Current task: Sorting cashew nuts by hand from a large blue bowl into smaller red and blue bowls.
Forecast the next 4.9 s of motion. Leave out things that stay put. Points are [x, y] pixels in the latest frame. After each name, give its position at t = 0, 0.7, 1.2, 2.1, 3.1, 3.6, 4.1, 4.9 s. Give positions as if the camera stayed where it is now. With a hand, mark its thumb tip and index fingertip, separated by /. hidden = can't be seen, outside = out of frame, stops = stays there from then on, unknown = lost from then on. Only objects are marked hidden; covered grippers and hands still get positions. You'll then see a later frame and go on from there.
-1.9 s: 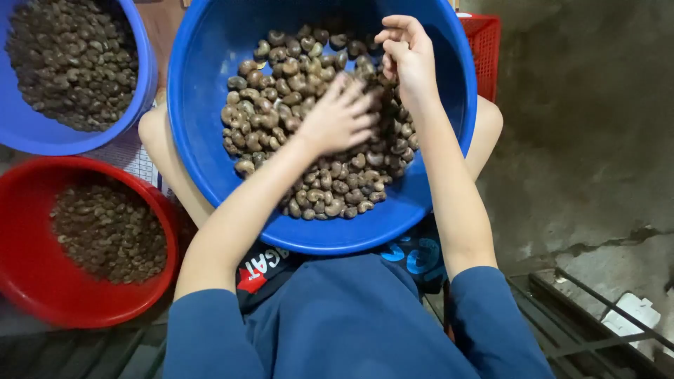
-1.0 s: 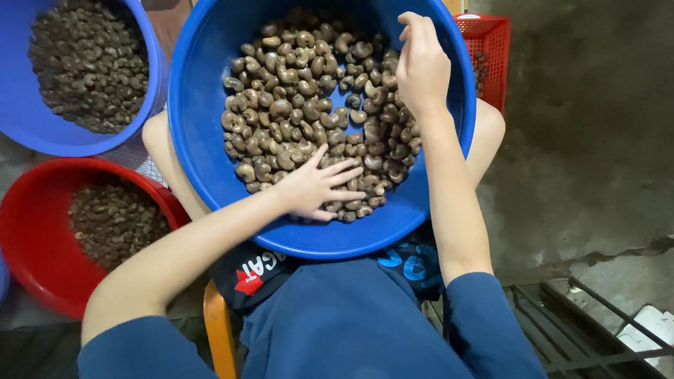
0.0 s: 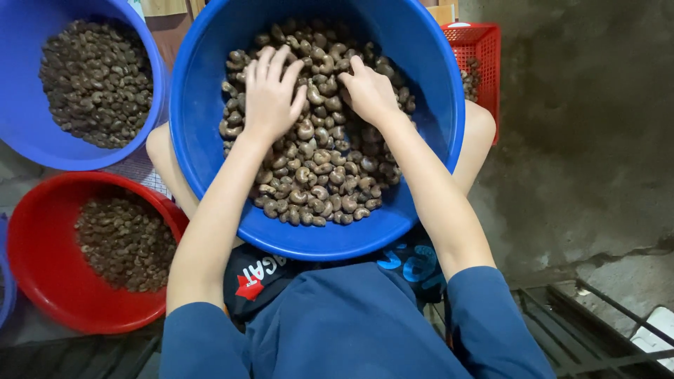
small handful of dark cashew nuts: hidden hidden hidden hidden hidden hidden [327, 141] [277, 163]
left hand: [304, 86]/[298, 60] [347, 74]/[343, 70] [329, 84]/[325, 80] [334, 111]/[337, 92] [294, 121]/[304, 99] [365, 197]/[371, 189] [325, 151]/[336, 144] [275, 173]/[278, 174]
right hand: [349, 91]/[346, 80] [397, 73]/[386, 54] [379, 87]/[355, 65] [360, 41]/[365, 59] [393, 90]/[383, 75] [508, 91]/[529, 96] [377, 168]/[366, 172] [346, 84]/[343, 76]

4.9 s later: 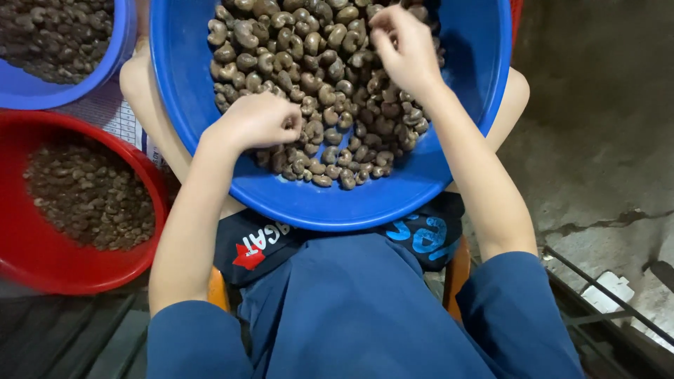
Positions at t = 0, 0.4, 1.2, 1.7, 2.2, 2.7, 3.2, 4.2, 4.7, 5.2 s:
pile of raw cashew nuts: [324, 84] [333, 82] [336, 81] [338, 75] [336, 74] [335, 78] [333, 76] [346, 74] [344, 70] [334, 63]
small handful of dark cashew nuts: [289, 122] [282, 111] [262, 76] [258, 72] hidden hidden hidden hidden hidden hidden
left hand: [287, 133]/[288, 135] [290, 157]/[288, 145] [266, 40]/[279, 70] [268, 34]/[278, 47] [291, 110]/[290, 108] [298, 134]/[287, 130] [313, 84]/[299, 93] [642, 95]/[646, 80] [392, 69]/[393, 60] [419, 153]/[438, 135]
right hand: [378, 34]/[375, 23] [339, 119]/[335, 114] [340, 144]/[331, 132] [292, 176]/[298, 163] [331, 171]/[331, 152] [344, 68]/[345, 86] [322, 113]/[299, 101] [585, 47]/[569, 27] [555, 71]/[522, 69] unknown

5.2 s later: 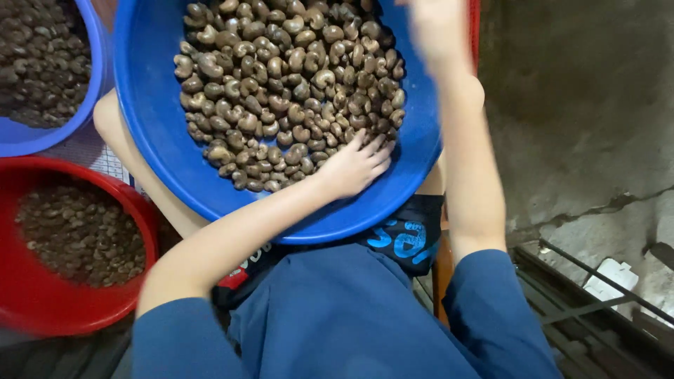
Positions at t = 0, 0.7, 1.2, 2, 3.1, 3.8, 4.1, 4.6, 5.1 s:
left hand: [373, 169]/[387, 151] [285, 110]/[292, 78] [286, 201]/[276, 207] [250, 64]/[257, 57] [215, 59]/[216, 57] [225, 164]/[230, 127] [267, 181]/[265, 159] [260, 167]/[269, 161] [239, 173]/[242, 141]

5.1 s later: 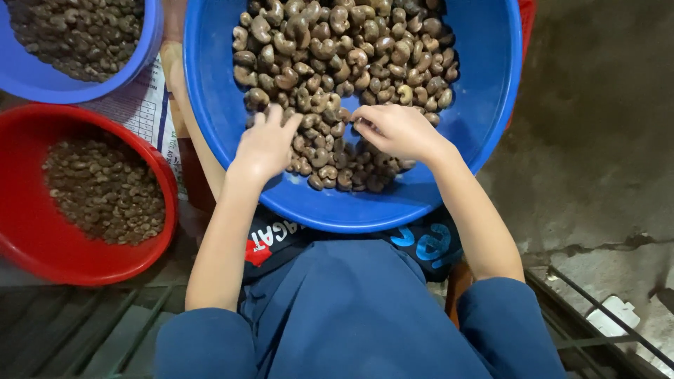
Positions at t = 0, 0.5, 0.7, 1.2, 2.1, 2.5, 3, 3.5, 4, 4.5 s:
left hand: [286, 151]/[295, 119] [282, 112]/[287, 106] [269, 99]/[272, 90] [306, 161]/[319, 129] [302, 131]/[306, 127] [267, 100]/[279, 80] [264, 115]/[274, 98] [272, 124]/[269, 116] [275, 86]/[277, 86] [270, 78]/[270, 79]
right hand: [362, 125]/[360, 122] [344, 140]/[339, 133] [352, 132]/[343, 126] [358, 112]/[350, 95] [355, 111]/[337, 93] [347, 122]/[320, 105] [376, 154]/[352, 148] [371, 73]/[374, 48] [330, 170]/[332, 156] [296, 80]/[315, 69]

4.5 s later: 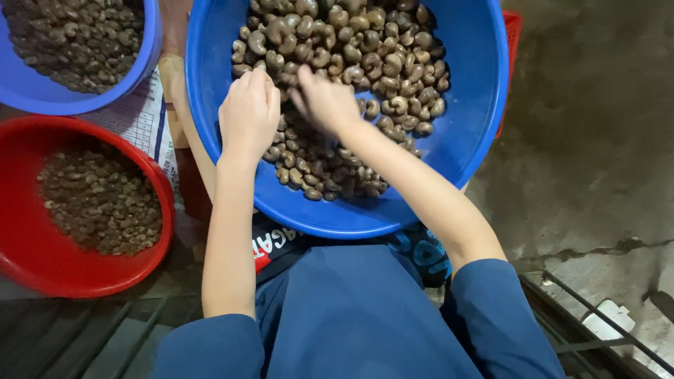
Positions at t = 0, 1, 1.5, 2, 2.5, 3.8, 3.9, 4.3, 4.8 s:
left hand: [269, 88]/[268, 90] [262, 80]/[263, 72] [266, 92]/[262, 70] [269, 112]/[270, 77] [275, 114]/[273, 79] [277, 117]/[272, 84] [277, 119]/[272, 85] [282, 118]/[275, 85] [275, 116]/[258, 80]
right hand: [293, 91]/[311, 80] [307, 114]/[323, 108] [327, 183]/[345, 168] [379, 94]/[351, 54] [343, 158]/[316, 140] [353, 123]/[363, 83] [353, 131]/[359, 92] [375, 93]/[388, 84] [370, 68]/[380, 38]

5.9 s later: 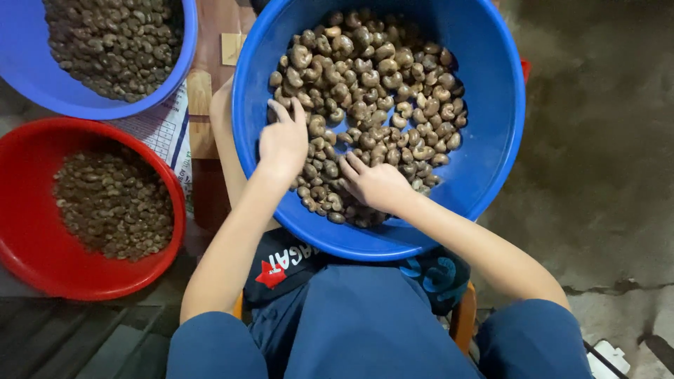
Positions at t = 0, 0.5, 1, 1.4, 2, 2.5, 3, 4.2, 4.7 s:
left hand: [294, 127]/[292, 103] [336, 173]/[336, 161] [302, 111]/[305, 105] [294, 106]/[292, 95] [301, 102]/[295, 91] [285, 110]/[288, 76] [304, 125]/[317, 117] [288, 98]/[306, 86] [292, 101]/[306, 91]
right hand: [344, 180]/[341, 158] [319, 125]/[308, 103] [345, 188]/[341, 163] [338, 148]/[330, 134] [315, 121]/[310, 99] [315, 143]/[321, 134] [341, 94]/[334, 63] [371, 109]/[371, 98] [327, 112]/[335, 90]

